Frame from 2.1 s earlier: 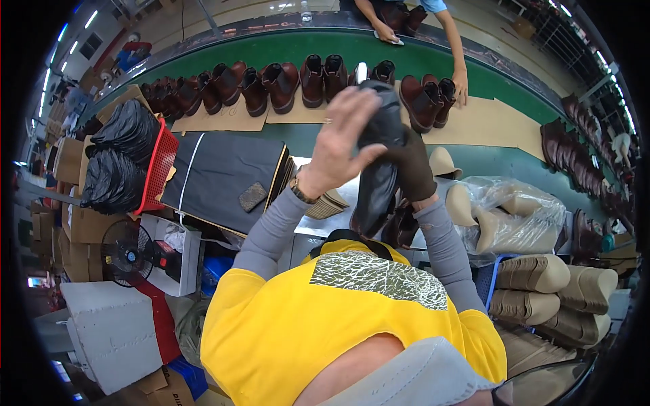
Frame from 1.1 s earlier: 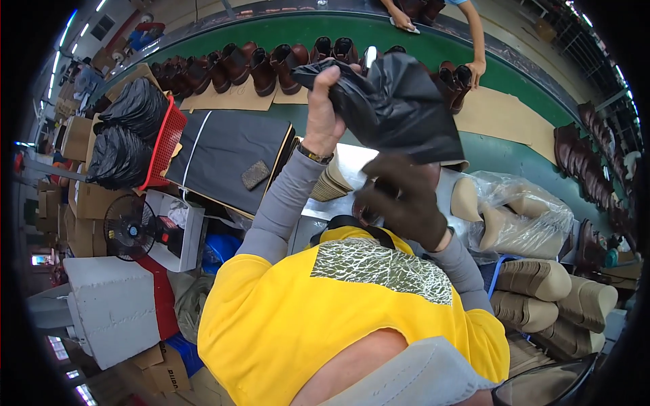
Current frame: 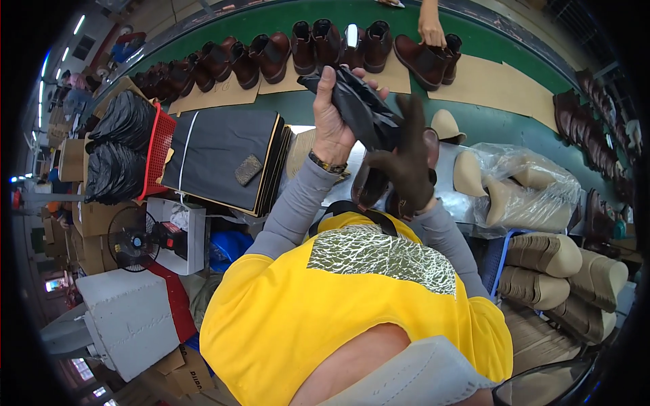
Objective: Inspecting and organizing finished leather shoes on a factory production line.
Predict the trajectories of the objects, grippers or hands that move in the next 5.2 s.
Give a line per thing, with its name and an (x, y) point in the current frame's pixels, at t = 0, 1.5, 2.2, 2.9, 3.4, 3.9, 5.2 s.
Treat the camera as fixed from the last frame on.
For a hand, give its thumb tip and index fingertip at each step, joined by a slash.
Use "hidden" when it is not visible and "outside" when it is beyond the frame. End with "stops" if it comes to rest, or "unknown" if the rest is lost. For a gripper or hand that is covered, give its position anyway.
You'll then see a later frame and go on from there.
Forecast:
black paper-wrapped shoe insert: (361, 110) (443, 168) (423, 193) hidden hidden hidden hidden
brown leather ankle boot: (370, 183) (382, 164) (383, 147) (398, 168) (335, 156) (391, 117) (395, 141)
left hand: (320, 69)/(348, 70) (386, 172)/(396, 164) (414, 167)/(411, 164) (389, 151)/(395, 122) (206, 199)/(198, 66) (329, 79)/outside (374, 90)/(368, 81)
right hand: (366, 153)/(414, 94) (453, 195)/(449, 185) (418, 216)/(433, 213) (390, 186)/(386, 167) (389, 175)/(389, 163) (383, 93)/(384, 88) (403, 140)/(387, 134)

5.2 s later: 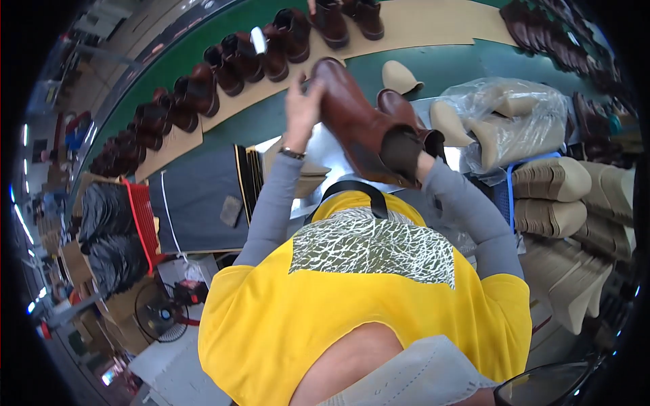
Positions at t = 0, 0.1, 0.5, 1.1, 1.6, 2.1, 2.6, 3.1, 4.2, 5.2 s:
beige cardboard shoe insert: (399, 76) (399, 76) (396, 74) (169, 173) (211, 195) (205, 191) (188, 184) hidden hidden hidden
black tissue paper sheet: hidden hidden (194, 204) (194, 204) (194, 204) (224, 191) (209, 178) (169, 140) (381, 131) (354, 44)
small gray block weight: (231, 210) (231, 210) (231, 210) (241, 212) (248, 214) (238, 217) (241, 212) hidden hidden hidden
left hand: (318, 79)/(309, 70) (343, 101)/(334, 91) (347, 116)/(349, 112) (183, 193)/(171, 191) (230, 223)/(216, 209) (207, 214)/(203, 210) (183, 207)/(176, 197) (179, 169)/(174, 157) (388, 58)/(386, 13) (286, 8)/outside
right hand: (367, 121)/(349, 121) (365, 148)/(359, 140) (416, 82)/(409, 60) (244, 176)/(210, 172) (253, 209)/(240, 213) (249, 213)/(229, 219) (205, 203)/(203, 199) (207, 225)/(176, 176) (387, 146)/(387, 99) (358, 91)/(362, 64)

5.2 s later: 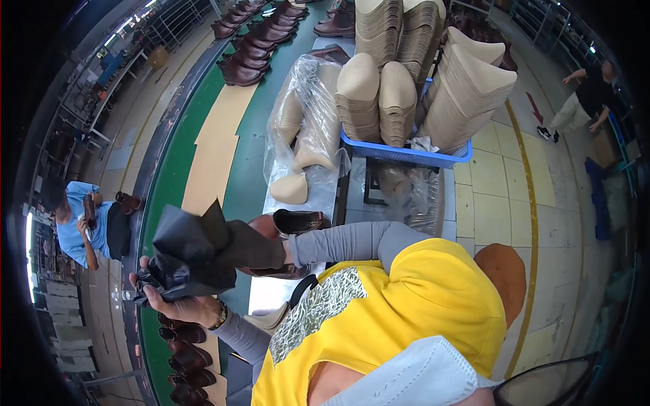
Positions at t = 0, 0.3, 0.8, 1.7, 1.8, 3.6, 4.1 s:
brown leather ankle boot: (289, 223) (289, 223) (289, 223) (289, 223) (289, 223) (279, 225) (227, 271)
black tissue paper sheet: (188, 254) (183, 266) (225, 255) (233, 220) (232, 222) hidden hidden
left hand: (146, 288)/(132, 272) (163, 288)/(135, 279) (196, 254)/(172, 232) (201, 214)/(209, 211) (202, 212)/(213, 211) (312, 258)/(299, 235) (215, 323)/(140, 255)
right hand: (213, 271)/(202, 256) (219, 264)/(197, 239) (237, 243)/(217, 247) (260, 220)/(239, 199) (257, 232)/(240, 207) (293, 220)/(292, 214) (269, 274)/(246, 240)

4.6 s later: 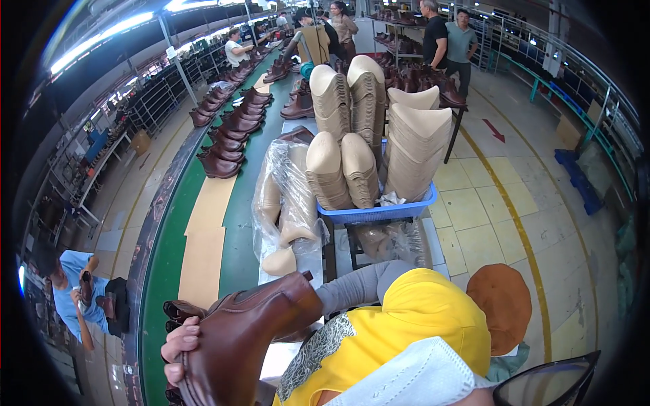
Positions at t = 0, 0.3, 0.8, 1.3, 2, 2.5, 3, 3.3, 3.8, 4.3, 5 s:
brown leather ankle boot: hidden hidden hidden (284, 329) (284, 329) (284, 329) (271, 329) (276, 315) stops
brown leather ankle boot: (249, 337) (250, 331) (245, 344) (234, 341) (235, 326) (267, 246) (270, 296) (270, 290) (282, 289) (285, 290) (270, 290)
left hand: (247, 372)/(165, 289) (222, 379)/(145, 301) outside/(159, 360) (224, 397)/(138, 337) (240, 391)/(148, 336) (227, 310)/(211, 304) (273, 331)/(255, 325) (280, 311)/(262, 306) (281, 292)/(276, 293) (282, 297)/(278, 296) (270, 316)/(270, 316)
right hand: (202, 314)/(190, 311) (231, 311)/(217, 308) (251, 274)/(231, 258) (257, 247)/(241, 238) (305, 193)/(306, 192) (274, 254)/(272, 247) (301, 304)/(290, 290) (316, 315)/(290, 297) (282, 289)/(279, 283) (285, 292)/(279, 290) (319, 322)/(305, 313)

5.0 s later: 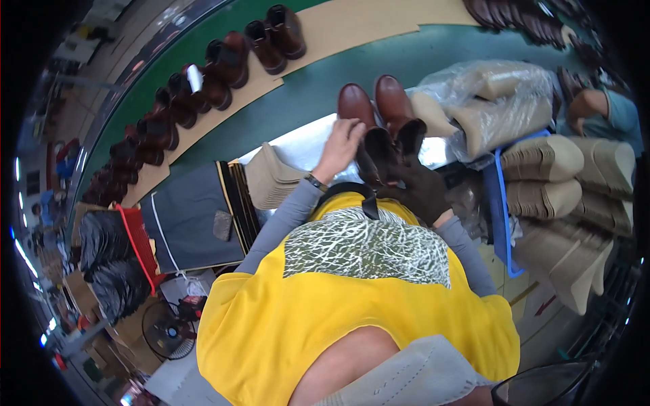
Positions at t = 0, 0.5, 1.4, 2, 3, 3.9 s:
brown leather ankle boot: (366, 132) (383, 75) (337, 12) stops
brown leather ankle boot: (399, 120) (424, 68) (365, 6) stops
left hand: (360, 126)/(357, 122) (348, 145)/(335, 128) (342, 162)/(327, 144) (332, 178)/(326, 138) (328, 189)/(326, 160) (334, 190)/(332, 155)
right hand: (384, 196)/(388, 174) (400, 21)/(401, 25) (346, 130)/(352, 101) (354, 145)/(358, 121) (455, 0)/outside outside

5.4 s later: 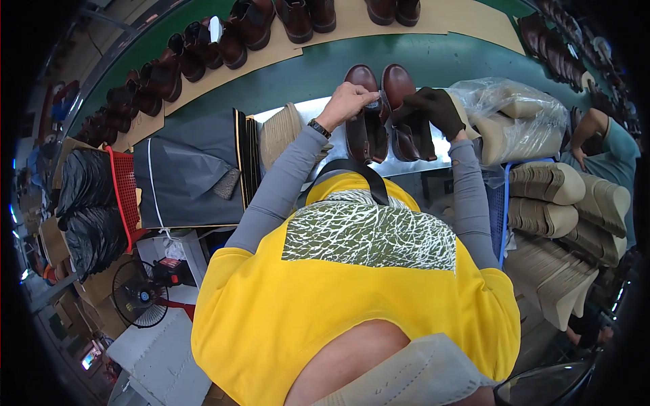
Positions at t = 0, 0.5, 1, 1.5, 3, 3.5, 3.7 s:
brown leather ankle boot: (406, 112) (407, 126) (399, 99) stops
beige cardboard shoe insert: hidden hidden (273, 154) (132, 207) (168, 158) (166, 151) hidden
black tissue paper sheet: (191, 167) (191, 167) (191, 167) (191, 167) (193, 149) (190, 150) (171, 159)
left hand: (377, 94)/(369, 102) (286, 147)/(272, 132) (267, 163)/(271, 162) (153, 223)/(143, 222) (169, 175)/(168, 175) (176, 178)/(173, 166) (161, 165)/(160, 162)
right hand: (413, 101)/(407, 101) (371, 98)/(370, 81) (306, 162)/(273, 148) (243, 214)/(216, 200) (220, 188)/(199, 184) (188, 166)/(182, 161) (198, 204)/(168, 171)

